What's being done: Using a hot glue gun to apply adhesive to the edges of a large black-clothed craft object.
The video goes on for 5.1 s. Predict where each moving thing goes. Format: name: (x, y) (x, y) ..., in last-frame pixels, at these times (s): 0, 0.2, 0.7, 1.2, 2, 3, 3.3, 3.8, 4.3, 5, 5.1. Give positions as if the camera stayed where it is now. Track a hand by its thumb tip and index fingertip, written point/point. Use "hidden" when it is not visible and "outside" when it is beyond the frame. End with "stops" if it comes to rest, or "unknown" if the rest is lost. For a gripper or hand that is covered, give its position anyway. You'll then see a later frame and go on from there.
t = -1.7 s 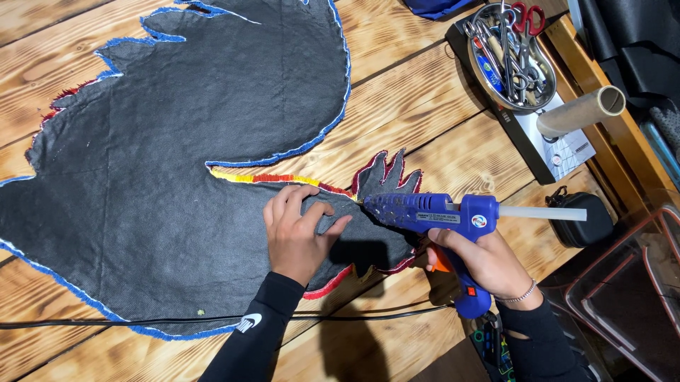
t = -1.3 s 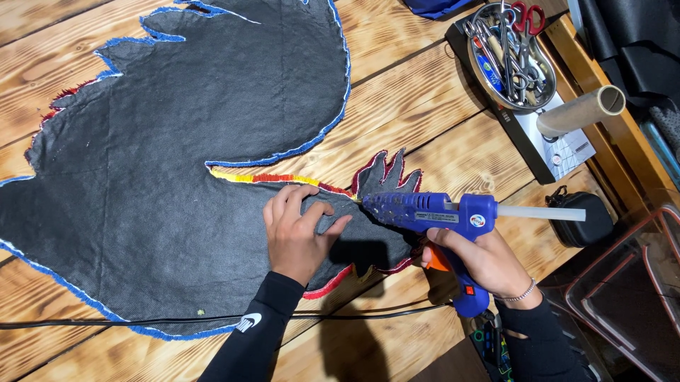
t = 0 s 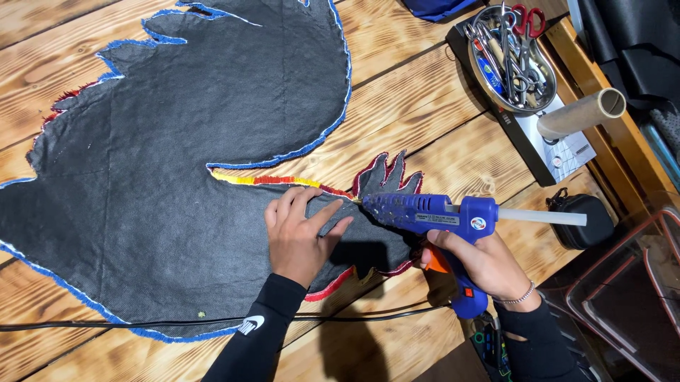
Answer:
blue hot glue gun: (441, 219) (445, 219) (448, 219) (443, 219) (444, 220) (473, 211) (478, 210) (483, 210) (502, 209) (510, 254) (510, 265)
left hand: (349, 220)/(338, 203) (348, 221)/(334, 207) (349, 219)/(336, 194) (349, 218)/(339, 200) (350, 219)/(332, 210) (352, 218)/(331, 213) (367, 196)/(363, 193) (301, 207)/(280, 225) (354, 227)/(339, 223) (409, 250)/(396, 219) (413, 249)/(401, 215)
right hand: (437, 236)/(429, 239) (441, 237)/(431, 241) (444, 236)/(433, 243) (437, 237)/(430, 244) (439, 237)/(429, 242) (470, 227)/(442, 220) (478, 225)/(444, 218) (488, 227)/(453, 220) (510, 223)/(476, 210) (516, 266)/(479, 256) (510, 279)/(478, 268)

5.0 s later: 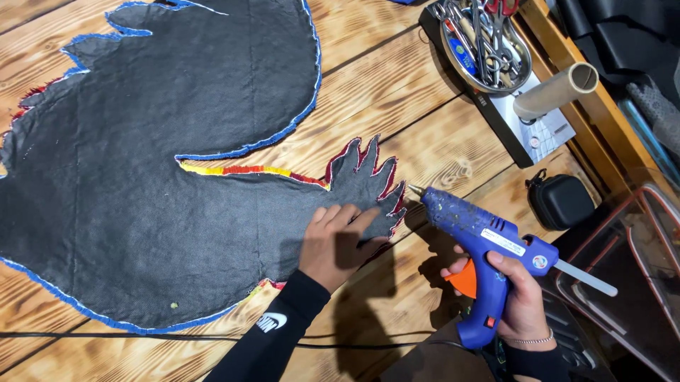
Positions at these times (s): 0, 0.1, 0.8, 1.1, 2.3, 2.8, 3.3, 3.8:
blue hot glue gun: (490, 242) (490, 253) (472, 261) (469, 249) (456, 237) stops
right hand: (495, 254)/(460, 245) (490, 266)/(460, 257) (464, 273)/(444, 274) (461, 263)/(444, 259) (446, 252)/(437, 250) stops

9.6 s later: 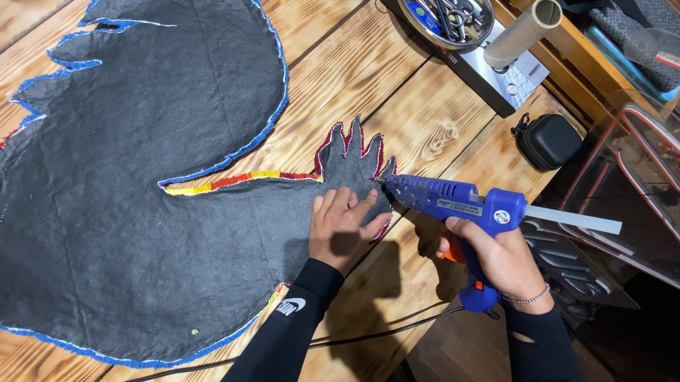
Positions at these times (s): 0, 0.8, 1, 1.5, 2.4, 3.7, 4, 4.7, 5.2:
blue hot glue gun: (462, 208) (466, 208) (463, 209) (476, 207) (472, 230) (470, 229) (468, 229) (471, 229) (473, 230)
right hand: (454, 223)/(445, 224) (459, 222)/(450, 223) (455, 222)/(448, 223) (469, 221)/(456, 221) (466, 242)/(452, 251) (462, 242)/(453, 248) stops

